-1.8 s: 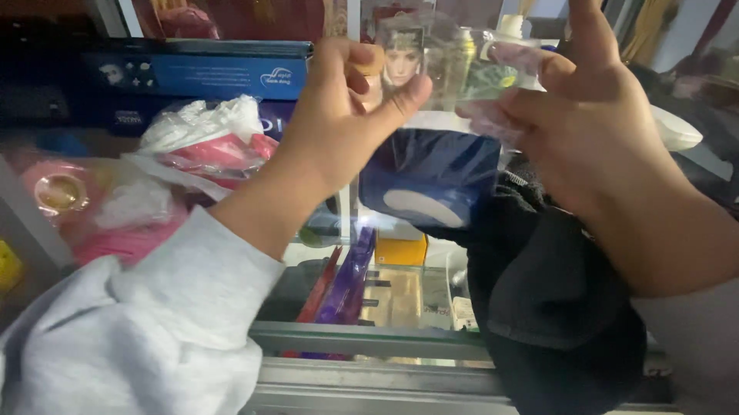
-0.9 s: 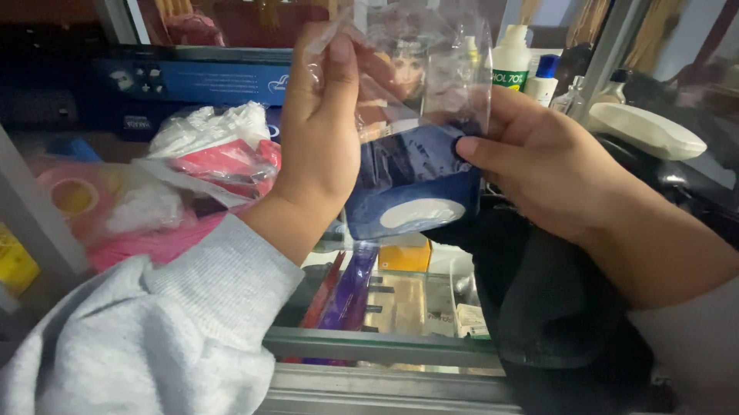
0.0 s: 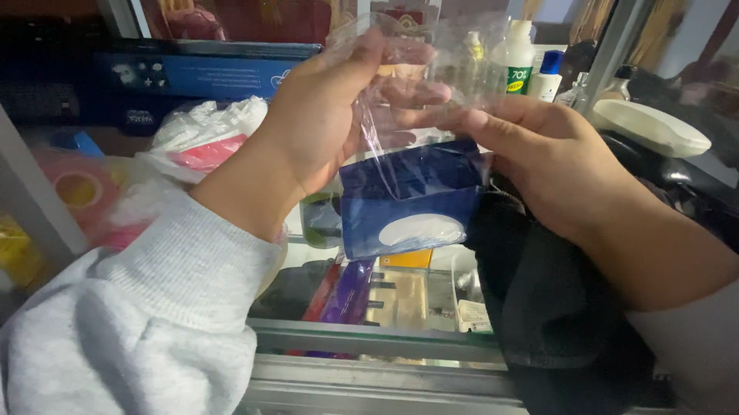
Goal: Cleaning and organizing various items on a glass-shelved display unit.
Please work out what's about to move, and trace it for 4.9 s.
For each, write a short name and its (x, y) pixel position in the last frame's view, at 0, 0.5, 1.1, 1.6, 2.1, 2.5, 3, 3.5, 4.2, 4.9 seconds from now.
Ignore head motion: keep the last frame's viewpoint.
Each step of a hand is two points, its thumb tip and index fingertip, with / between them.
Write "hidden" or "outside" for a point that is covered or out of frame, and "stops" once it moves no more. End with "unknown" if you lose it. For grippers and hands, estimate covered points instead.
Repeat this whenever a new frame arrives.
clear bag of blue eye pad packets: (411, 175) (417, 192) (410, 196) (421, 190) (443, 193) (429, 192) (404, 201) (404, 105) (404, 61) (436, 115)
left hand: (370, 31)/(428, 53) (371, 51)/(395, 72) (344, 30)/(324, 34) (355, 67)/(349, 60) (477, 203)/(448, 110) (462, 213)/(422, 172) (401, 240)/(390, 177) (396, 68)/(406, 97) (367, 60)/(386, 97) (328, 59)/(284, 30)
right hand: (470, 128)/(445, 129) (467, 148)/(459, 124) (464, 148)/(473, 92) (474, 145)/(490, 82) (473, 143)/(492, 63) (472, 146)/(477, 101) (449, 201)/(437, 130) (413, 183)/(381, 123) (451, 66)/(435, 43) (470, 149)/(460, 122)

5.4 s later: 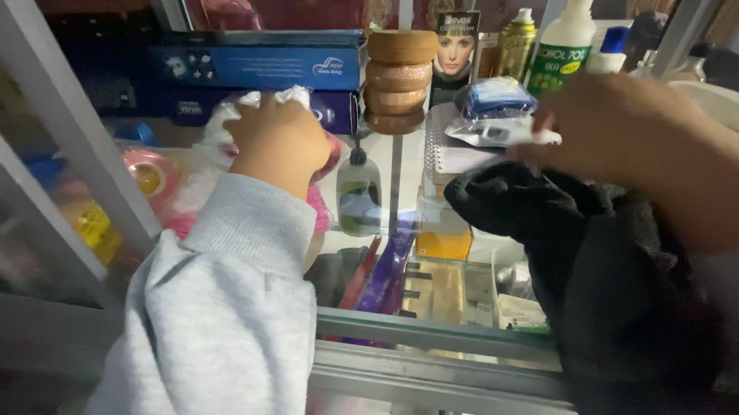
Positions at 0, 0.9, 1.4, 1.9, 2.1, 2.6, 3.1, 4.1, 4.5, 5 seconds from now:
red accessory packet in clear plastic: (328, 152) (302, 150) (329, 105) (449, 146) (462, 103) (448, 136) (492, 115) (449, 77) (455, 76) (480, 163)
black cleaning cloth: (600, 259) (611, 275) (584, 230) (516, 148) (499, 198) (522, 131) (602, 239) (512, 236) (513, 221) (549, 160)
left hand: (325, 141)/(290, 118) (271, 140)/(239, 114) (297, 61)/(289, 65) (435, 70)/(430, 70) (425, 77)/(427, 84) (419, 57)/(427, 74) (415, 75)/(417, 83) (416, 98)/(435, 96) (439, 75)/(451, 82) (486, 108)/(490, 94)
right hand: (514, 153)/(554, 139) (548, 235)/(532, 201) (577, 144)/(573, 97) (529, 125)/(548, 61) (476, 193)/(467, 137) (545, 115)/(557, 59) (583, 96)/(554, 95) (501, 195)/(475, 157) (520, 176)/(502, 122) (588, 115)/(617, 54)

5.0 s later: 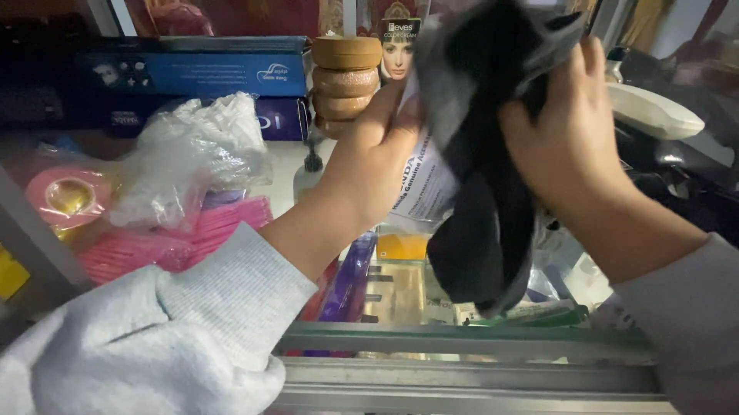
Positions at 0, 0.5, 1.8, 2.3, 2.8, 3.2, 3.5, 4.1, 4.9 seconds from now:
red accessory packet in clear plastic: (423, 161) (413, 86) (443, 126) (473, 84) (457, 86) (456, 89) (452, 87) (447, 91) (350, 128)
black cleaning cloth: (485, 156) (460, 264) (537, 267) stops
left hand: (422, 106)/(427, 93) (362, 65)/(378, 57) (420, 106)/(430, 108) (421, 111)/(420, 100) (437, 178)/(421, 140) (425, 178)/(419, 142) (419, 177)/(419, 135) (417, 174)/(408, 136) (338, 110)/(328, 131)
right hand: (518, 112)/(539, 53) (444, 235)/(403, 196) (471, 144)/(462, 130) (496, 107)/(490, 78) (488, 111)/(484, 82) (481, 119)/(479, 92) (480, 121)/(474, 97) (482, 116)/(472, 96) (487, 107)/(500, 72)

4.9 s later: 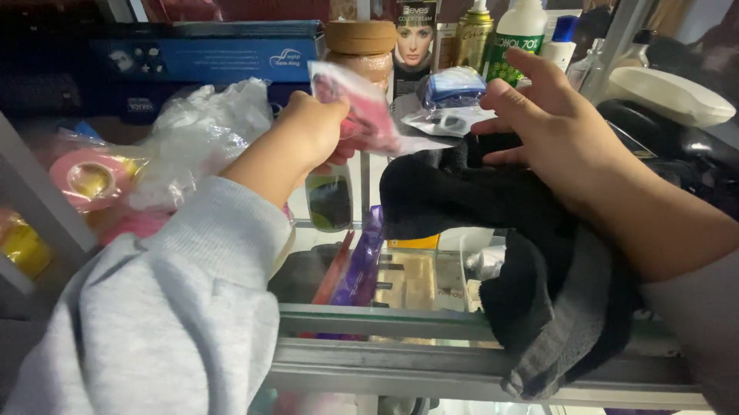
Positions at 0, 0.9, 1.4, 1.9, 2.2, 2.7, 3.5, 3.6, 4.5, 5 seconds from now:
red accessory packet in clear plastic: (360, 111) (354, 150) (341, 151) stops
clear bag of white disposable hair caps: (210, 127) (210, 127) (210, 127) (210, 127) (232, 108) (239, 64) (228, 56) (234, 56) (263, 76) (281, 58)
left hand: (348, 96)/(338, 117) (322, 130)/(306, 129) (246, 133)/(216, 81) (231, 134)/(216, 106) (224, 132)/(217, 120) (208, 60)/(202, 52) (109, 3)/outside (141, 1)/outside (250, 152)/(251, 108) (226, 45)/(211, 44)
right hand: (500, 90)/(514, 55) (445, 195)/(437, 161) (471, 184)/(468, 155) (474, 209)/(473, 166) (472, 204)/(474, 165) (495, 247)/(484, 173) (483, 244)/(475, 179) (482, 242)/(475, 175) (485, 249)/(469, 177) (508, 202)/(487, 165)

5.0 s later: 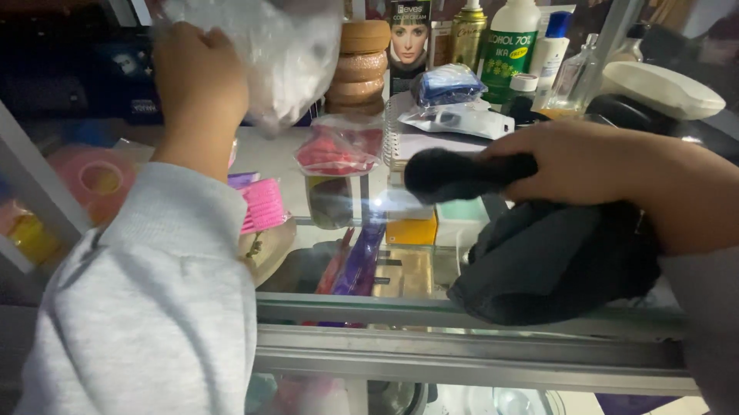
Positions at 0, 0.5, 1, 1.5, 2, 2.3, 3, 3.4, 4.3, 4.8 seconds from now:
black cleaning cloth: (548, 236) (548, 147) (562, 166) (521, 199) (527, 221) (551, 165) (600, 125) (506, 218) (551, 225) (551, 225)
clear bag of white disposable hair caps: (277, 58) (398, 116) (413, 131) (374, 134) (424, 115) (434, 99) (444, 98) (441, 59) (442, 118) (426, 132)
left hand: (227, 48)/(213, 47) (345, 44)/(347, 54) (374, 152)/(369, 125) (339, 53)/(325, 64) (420, 101)/(402, 22) (443, 193)/(407, 4) (386, 92)/(390, 39) (402, 143)/(404, 133) (392, 110)/(407, 117) (352, 36)/(355, 12)
right hand: (503, 196)/(483, 160) (565, 78)/(596, 34) (569, 59)/(598, 44) (494, 149)/(489, 59) (491, 163)/(497, 109) (572, 63)/(588, 28) (732, 44)/outside (437, 202)/(423, 152) (584, 23)/(531, 36) (560, 25)/(565, 22)

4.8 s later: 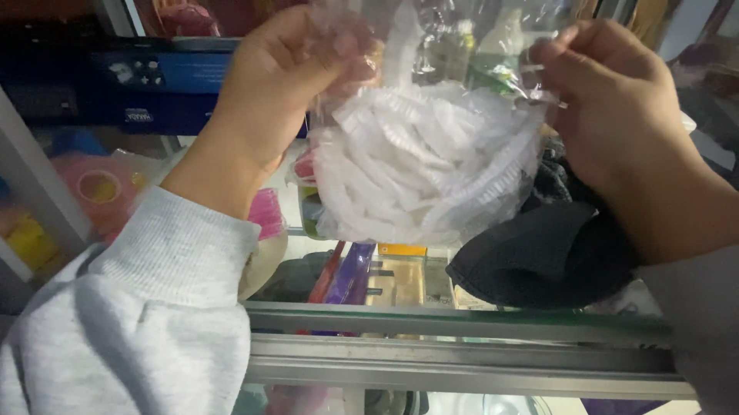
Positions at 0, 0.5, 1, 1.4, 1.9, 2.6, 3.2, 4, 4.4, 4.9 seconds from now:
clear bag of white disposable hair caps: (427, 150) (434, 150) (461, 161) (433, 152) (430, 157) (427, 153) (440, 160) stops
left hand: (354, 54)/(358, 31) (347, 32)/(365, 46) (466, 191)/(464, 105) (366, 32)/(381, 38) (348, 63)/(295, 14) (364, 35)/(372, 64) (404, 77)/(364, 9) (372, 48)/(368, 33) (349, 26)/(360, 34) (353, 34)/(364, 47)
right hand: (554, 50)/(559, 48) (564, 43)/(566, 40) (508, 122)/(517, 99) (560, 59)/(576, 20) (586, 42)/(581, 29) (552, 49)/(562, 47) (578, 51)/(581, 55) (569, 45)/(566, 19) (570, 61)/(570, 76) (573, 43)/(568, 34)

